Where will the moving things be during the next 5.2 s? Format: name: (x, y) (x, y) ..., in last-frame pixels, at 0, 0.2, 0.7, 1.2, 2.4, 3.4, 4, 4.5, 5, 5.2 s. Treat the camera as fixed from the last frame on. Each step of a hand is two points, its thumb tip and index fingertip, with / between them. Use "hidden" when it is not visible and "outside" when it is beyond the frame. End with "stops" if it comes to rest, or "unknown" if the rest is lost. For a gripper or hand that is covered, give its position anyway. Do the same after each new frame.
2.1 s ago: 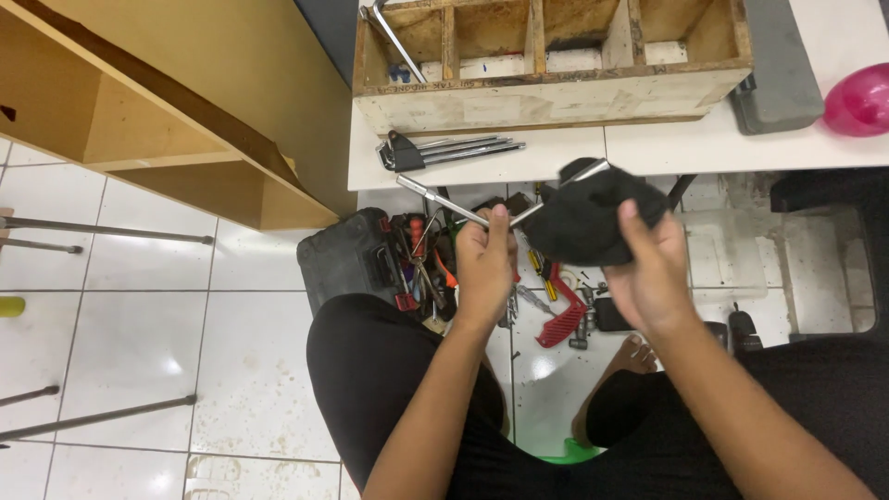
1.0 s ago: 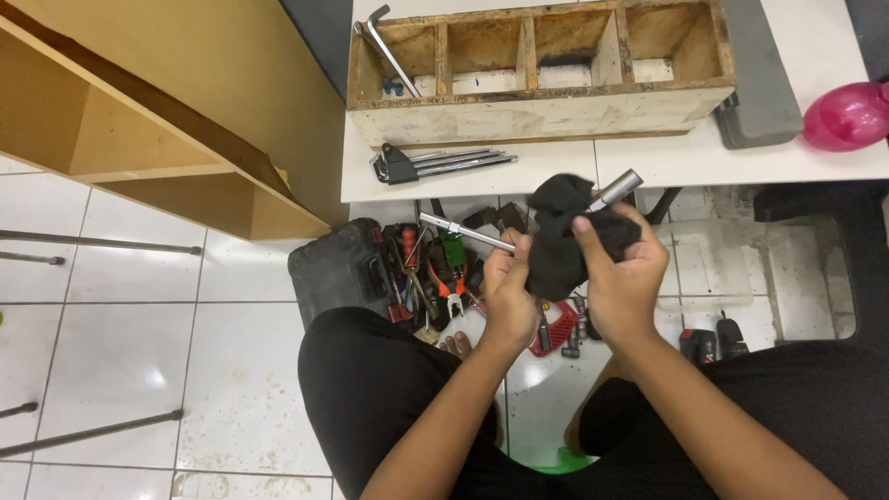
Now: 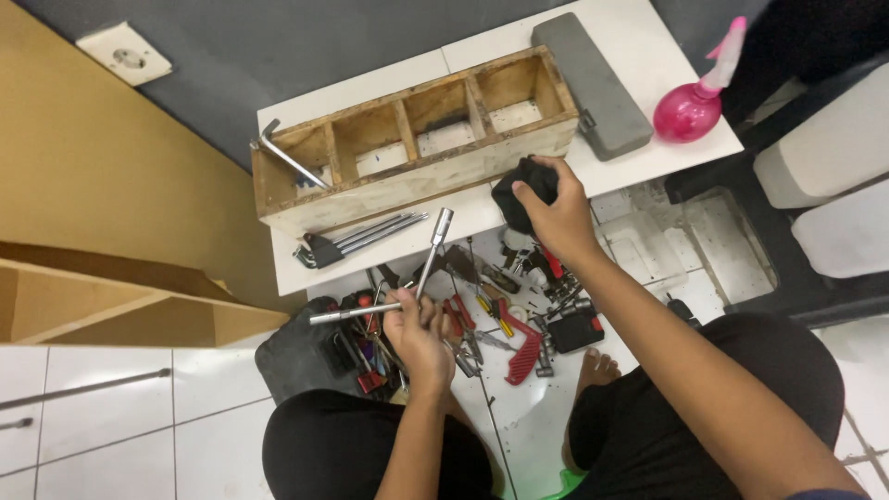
chrome Y-shaped socket wrench: (413, 303) (426, 304) (441, 307) (441, 303) (401, 303) (362, 294) (405, 298) (403, 296) (409, 299) (414, 303)
pink spray bottle: (693, 104) (693, 104) (693, 104) (684, 108) (543, 359) (542, 443) (502, 396) (513, 396) (584, 268) (651, 188)
left hand: (396, 288)/(417, 297) (409, 286)/(428, 298) (434, 292)/(444, 313) (437, 289)/(441, 311) (377, 290)/(407, 294) (332, 294)/(365, 283) (394, 280)/(418, 291) (387, 278)/(418, 284) (393, 285)/(417, 294) (400, 288)/(420, 304)
right hand: (515, 187)/(528, 161) (523, 208)/(516, 176) (624, 186)/(641, 191) (666, 94)/(720, 45) (509, 362)/(488, 325) (510, 444)/(490, 423) (451, 398)/(436, 386) (462, 401)/(451, 382) (544, 264)/(536, 232) (632, 160)/(629, 142)

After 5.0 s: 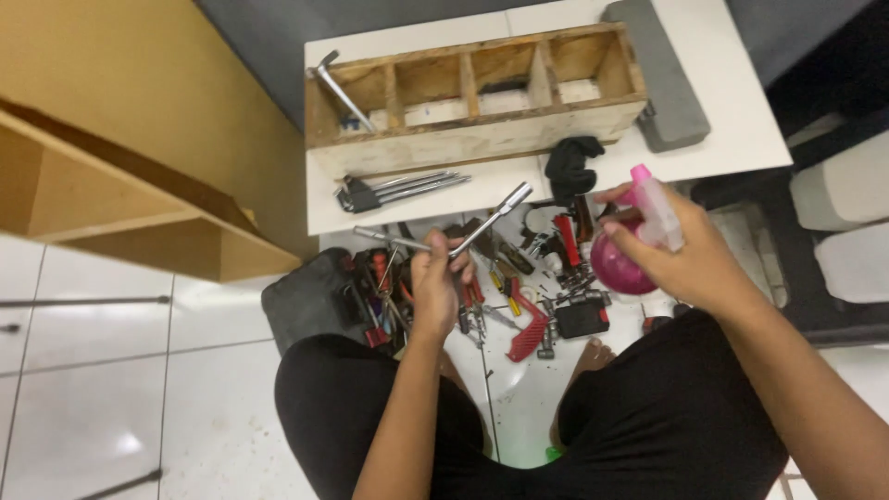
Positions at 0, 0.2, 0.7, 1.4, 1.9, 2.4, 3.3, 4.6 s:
chrome Y-shaped socket wrench: (450, 254) (456, 258) (463, 256) (458, 255) (459, 248) (443, 248) (475, 257) (469, 260)
black cloth: (572, 167) (572, 167) (572, 167) (572, 167) (566, 165) (553, 175) (511, 208) (487, 250)
pink spray bottle: (632, 247) (709, 180) (763, 123) stops
left hand: (437, 237)/(458, 251) (446, 240)/(461, 260) (448, 237)/(466, 260) (447, 236)/(465, 254) (461, 236)/(456, 253) (447, 234)/(449, 234) (478, 243)/(481, 242) (452, 249)/(474, 218)
right hand: (606, 233)/(599, 202) (705, 146)/(704, 128) (783, 81)/(793, 72) (750, 144)/(862, 132) (549, 183)/(579, 149) (554, 185)/(568, 158) (500, 210)/(501, 196) (474, 277)/(473, 252)

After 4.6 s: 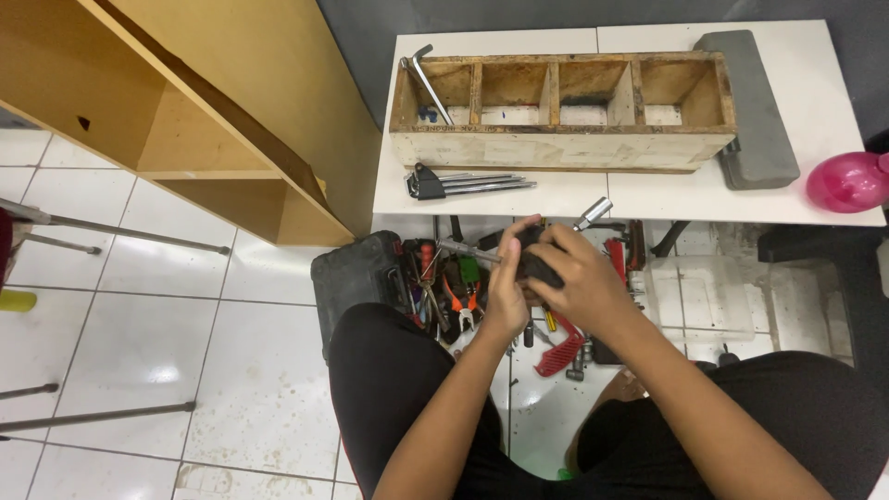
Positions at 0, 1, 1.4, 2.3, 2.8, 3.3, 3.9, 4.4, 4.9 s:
black cloth: (540, 257) (573, 264) (565, 263) (638, 218) (601, 235) (568, 252) (602, 227) (609, 237) (642, 244)
left hand: (511, 248)/(537, 222) (526, 245)/(548, 215) (524, 243)/(547, 214) (513, 246)/(546, 236) (538, 248)/(553, 248) (539, 244)/(532, 258) (535, 247)/(523, 265) stops
right hand: (525, 280)/(529, 256) (579, 285)/(559, 254) (586, 280)/(552, 249) (620, 221)/(625, 201) (614, 216)/(600, 206) (557, 244)/(564, 231) (607, 217)/(603, 205) (604, 225)/(612, 213) (620, 224)/(622, 217)

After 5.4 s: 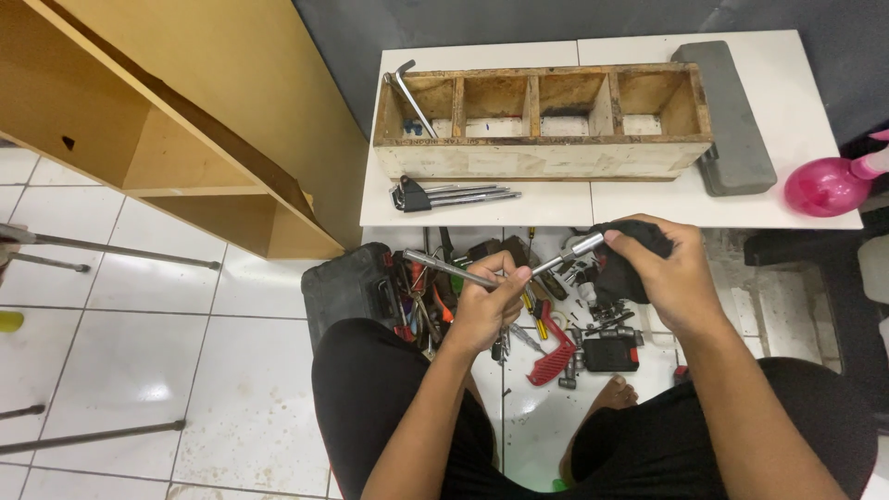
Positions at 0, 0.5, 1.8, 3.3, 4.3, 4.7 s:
chrome Y-shaped socket wrench: (506, 287) (500, 282) (541, 270) (513, 269) (524, 274) (523, 274)
black cloth: (628, 257) (620, 254) (588, 257) (551, 266) (561, 263) (539, 279)
left hand: (531, 269)/(519, 285) (518, 261)/(506, 278) (522, 256)/(540, 258) (496, 261)/(512, 259) stops
right hand: (604, 240)/(599, 239) (590, 244)/(584, 228) (589, 223)/(573, 238) (560, 250)/(549, 250) (572, 238)/(562, 241) (531, 262)/(536, 261)

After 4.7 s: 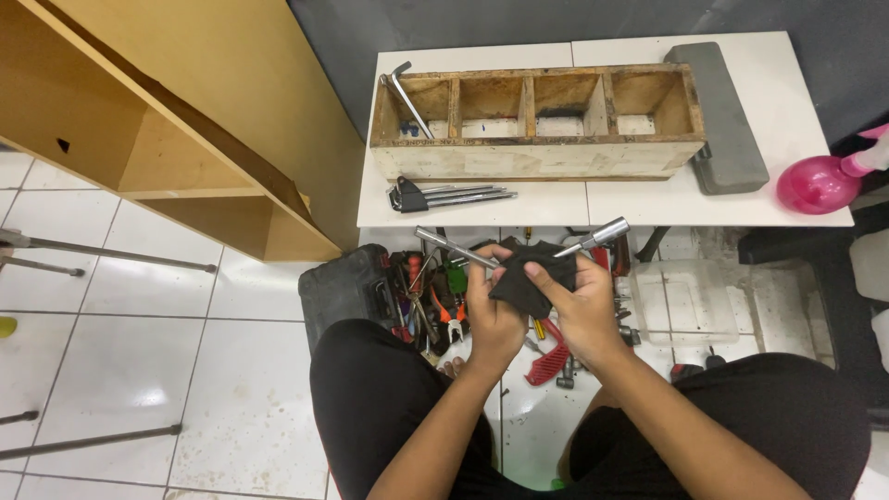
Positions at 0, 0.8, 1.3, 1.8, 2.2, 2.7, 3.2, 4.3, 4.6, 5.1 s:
chrome Y-shaped socket wrench: (520, 272) (516, 274) (517, 275) (523, 274) (522, 274) (526, 274) (527, 274) (532, 279) (532, 277) (489, 261)
black cloth: (535, 278) (552, 270) (552, 266) (562, 268) (562, 264) (562, 265) (543, 280) (579, 271) (552, 283) (636, 233)
left hand: (493, 267)/(508, 253) (500, 269)/(514, 241) (502, 271)/(520, 247) (510, 273)/(529, 249) (504, 273)/(521, 246) (511, 274)/(528, 244) (517, 273)/(524, 236) (516, 278)/(532, 245) (513, 271)/(528, 235) (472, 248)/(490, 230)
right hand: (527, 261)/(532, 260) (567, 238)/(555, 245) (561, 237)/(555, 244) (569, 238)/(563, 247) (568, 232)/(564, 242) (564, 237)/(562, 246) (533, 255)/(538, 259) (601, 228)/(591, 238) (532, 262)/(543, 260) (666, 216)/(659, 206)

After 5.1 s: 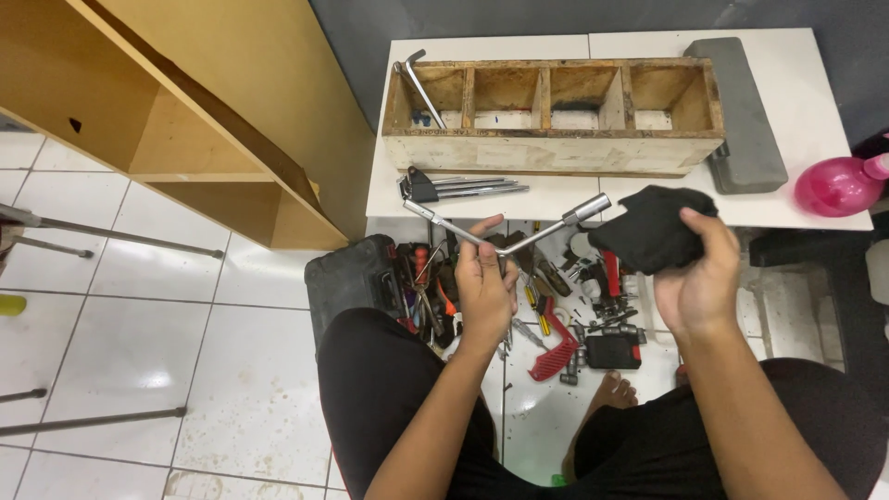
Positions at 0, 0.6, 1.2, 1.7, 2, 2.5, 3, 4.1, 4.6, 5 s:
chrome Y-shaped socket wrench: (501, 253) (548, 278) (573, 283) (561, 279) (573, 291) (577, 297) (569, 285) (571, 285) (572, 291) (580, 307)
black cloth: (653, 229) (575, 260) (602, 247) (579, 264) (607, 241) (613, 243) (581, 272) (585, 267) (578, 277) (610, 254)
left hand: (485, 240)/(502, 222) (548, 281)/(563, 300) (545, 300)/(541, 302) (527, 291)/(526, 299) (545, 303)/(546, 303) (545, 306)/(548, 308) (541, 304)/(535, 311) (546, 304)/(542, 307) (545, 304)/(542, 315) (553, 315)/(544, 321)
right hand: (685, 212)/(678, 202) (561, 285)/(563, 238) (572, 257)/(583, 233) (558, 270)/(565, 250) (590, 230)/(589, 232) (600, 233)/(600, 235) (562, 263)/(567, 263) (579, 250)/(576, 260) (564, 269)/(571, 283) (611, 236)/(610, 248)

